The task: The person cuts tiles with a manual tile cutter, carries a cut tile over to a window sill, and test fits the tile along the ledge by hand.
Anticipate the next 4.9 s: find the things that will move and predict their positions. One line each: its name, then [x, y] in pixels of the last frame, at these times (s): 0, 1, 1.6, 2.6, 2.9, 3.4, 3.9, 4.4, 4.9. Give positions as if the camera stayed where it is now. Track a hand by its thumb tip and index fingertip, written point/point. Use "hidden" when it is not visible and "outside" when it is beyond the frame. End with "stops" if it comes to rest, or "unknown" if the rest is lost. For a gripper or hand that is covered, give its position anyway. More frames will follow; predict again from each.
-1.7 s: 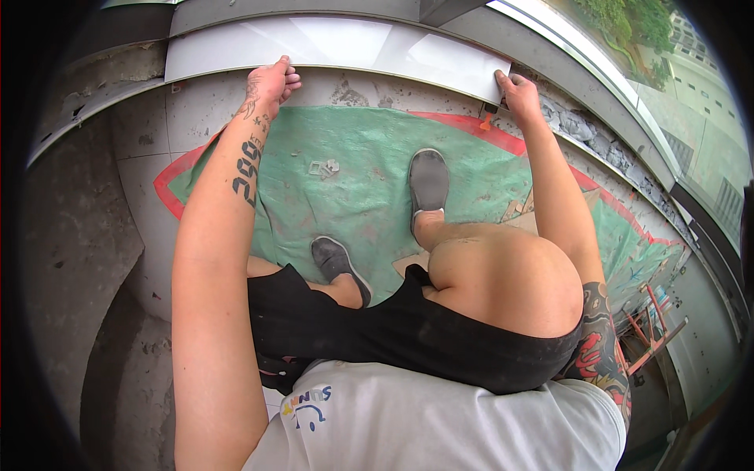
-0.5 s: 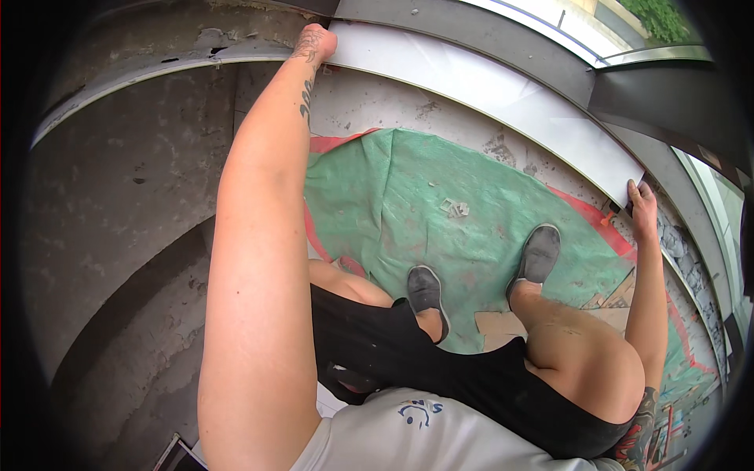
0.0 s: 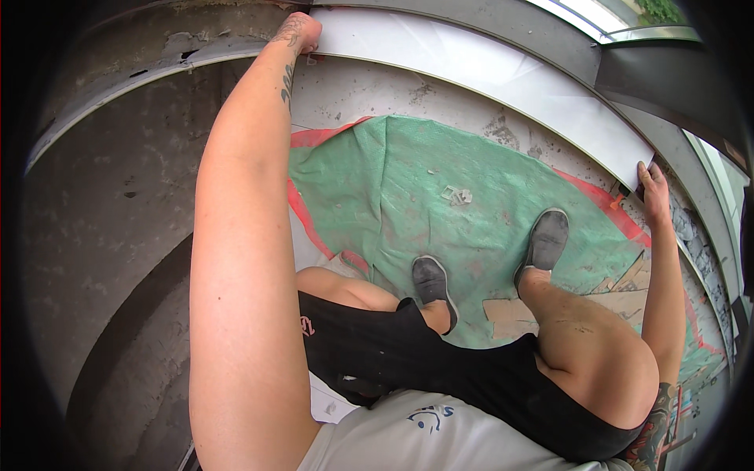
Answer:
left hand: [302, 33]/[301, 40] [309, 29]/[305, 32] [314, 25]/[308, 33] [300, 18]/[291, 31] [300, 18]/[292, 31] [304, 20]/[296, 33] [315, 27]/[302, 32] [308, 28]/[298, 34] [304, 24]/[304, 28]

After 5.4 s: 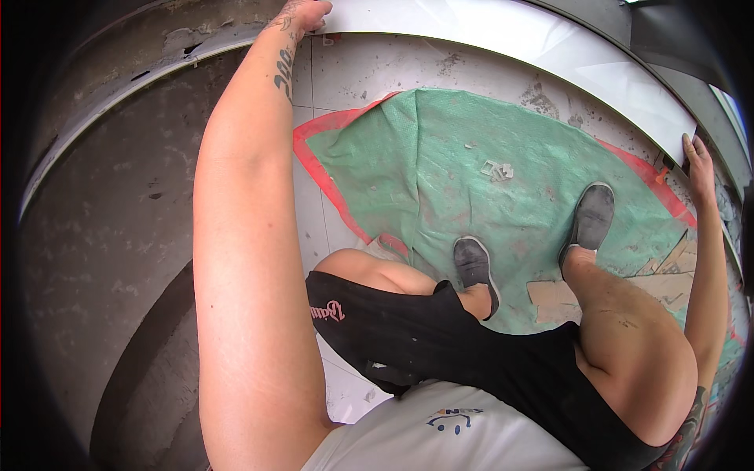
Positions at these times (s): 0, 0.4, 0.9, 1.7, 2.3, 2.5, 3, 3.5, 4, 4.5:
long white tile strip: [527, 29] [524, 28] [526, 31] [523, 30] [525, 34] [522, 36] [536, 49] [540, 48] [537, 44] [534, 35]

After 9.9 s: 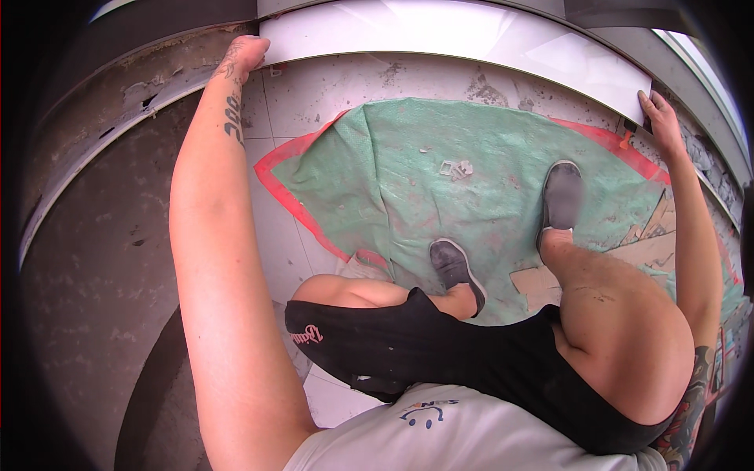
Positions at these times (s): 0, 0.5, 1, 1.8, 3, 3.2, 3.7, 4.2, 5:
long white tile strip: [471, 29] [470, 32] [467, 32] [476, 36] [475, 34] [479, 34] [466, 33] [454, 21] [461, 30]
left hand: [263, 46]/[263, 50] [261, 49]/[264, 52] [263, 49]/[267, 52] [258, 51]/[264, 53] [259, 47]/[261, 53] [261, 44]/[262, 52] [261, 44]/[251, 49] [307, 81]/[298, 68] [269, 41]/[270, 51]

